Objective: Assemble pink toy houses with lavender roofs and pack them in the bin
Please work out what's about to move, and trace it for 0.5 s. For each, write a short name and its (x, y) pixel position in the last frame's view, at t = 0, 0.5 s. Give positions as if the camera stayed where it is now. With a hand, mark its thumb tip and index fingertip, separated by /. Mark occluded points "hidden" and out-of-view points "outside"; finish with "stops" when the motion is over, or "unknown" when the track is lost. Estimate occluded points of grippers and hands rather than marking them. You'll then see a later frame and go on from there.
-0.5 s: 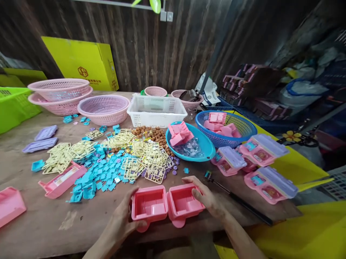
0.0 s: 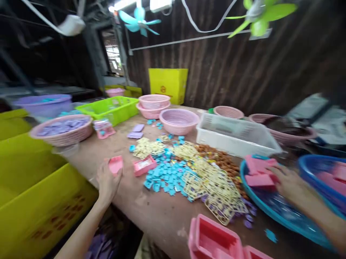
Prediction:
left hand: (120, 167)/(111, 159) (111, 164)/(110, 160)

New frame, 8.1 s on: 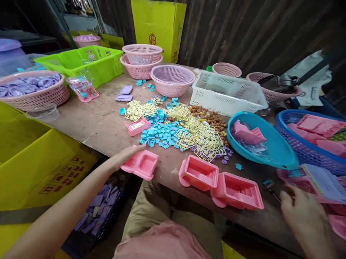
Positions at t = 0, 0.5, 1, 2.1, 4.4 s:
pink toy house body: (142, 165) (145, 160) hidden (132, 167) (142, 165)
pink toy house wall panel: (138, 161) (144, 156) hidden (132, 164) (142, 162)
small black-handled hammer: (274, 194) (220, 173) (172, 155) (175, 158) (169, 177)
left hand: (149, 145)/(146, 155) (152, 149)/(145, 144) unknown

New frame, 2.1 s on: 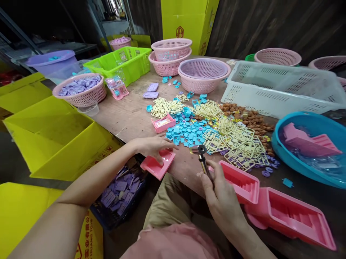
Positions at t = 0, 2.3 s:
pink toy house body: (158, 164) (168, 164)
pink toy house wall panel: (158, 161) (168, 161)
small black-handled hammer: (204, 163) (196, 181)
left hand: (166, 166)/(179, 151) (162, 174)/(180, 149)
right hand: (204, 174)/(199, 163) (216, 200)/(208, 178)

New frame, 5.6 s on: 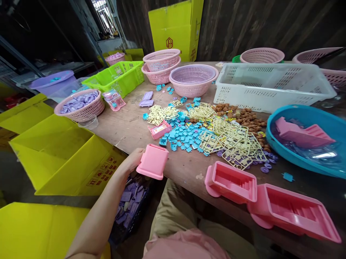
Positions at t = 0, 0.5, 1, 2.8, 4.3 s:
pink toy house body: (295, 212) (295, 212) (284, 208) (265, 192) (265, 192)
pink toy house body: (153, 161) (165, 160) (178, 164) (187, 166) (187, 166)
bunch of cream plastic frames: hidden hidden hidden (221, 142) (222, 129)
left hand: (153, 151)/(149, 161) (152, 152)/(157, 155) (171, 173)/(175, 167) (210, 147)/(203, 145) (226, 133)/(228, 134)

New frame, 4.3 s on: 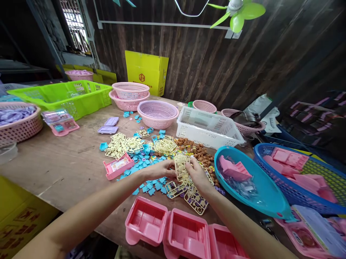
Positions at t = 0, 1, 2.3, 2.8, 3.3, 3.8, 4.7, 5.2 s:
bunch of cream plastic frames: (182, 168) (178, 160) (179, 168) (166, 172) (168, 181) (175, 188) (178, 192) (178, 203)
left hand: (185, 178)/(186, 175) (138, 139)/(136, 138) (154, 159)/(151, 159) (124, 162)/(123, 163) (117, 166)/(117, 168) (119, 166)/(119, 166) (119, 161)/(117, 159) (126, 156)/(128, 157)
right hand: (185, 162)/(184, 165) (175, 156)/(174, 154) (179, 171)/(177, 166) (167, 172)/(164, 172) (170, 181)/(166, 180) (181, 187)/(173, 183) (185, 192)/(177, 186) (186, 203)/(174, 198)

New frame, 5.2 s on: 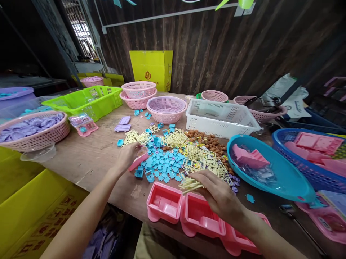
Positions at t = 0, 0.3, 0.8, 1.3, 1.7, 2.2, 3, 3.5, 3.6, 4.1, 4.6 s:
bunch of cream plastic frames: (192, 184) (199, 203) (261, 229) (252, 222) (242, 226) (247, 228) (247, 228) (247, 228) hidden hidden hidden
bunch of cream plastic frames: hidden hidden hidden hidden hidden (213, 177) (204, 171) (216, 181) (208, 173) (157, 160) (159, 146)
left hand: (141, 149)/(143, 150) (201, 184)/(199, 191) (263, 216)/(256, 214) (249, 242)/(247, 207) (241, 234)/(245, 208) (213, 214)/(217, 198) (191, 169)/(193, 168) (207, 175)/(210, 179) (201, 169)/(202, 177) (147, 141)/(144, 133) (149, 140)/(150, 147)
right hand: (199, 184)/(187, 179) (209, 203)/(194, 200) (274, 229)/(252, 216) (259, 223)/(243, 210) (245, 230)/(230, 206) (236, 197)/(226, 182) (207, 157)/(204, 161) (221, 180)/(219, 183) (212, 173)/(206, 170) (164, 159)/(159, 160) (162, 144)/(162, 145)

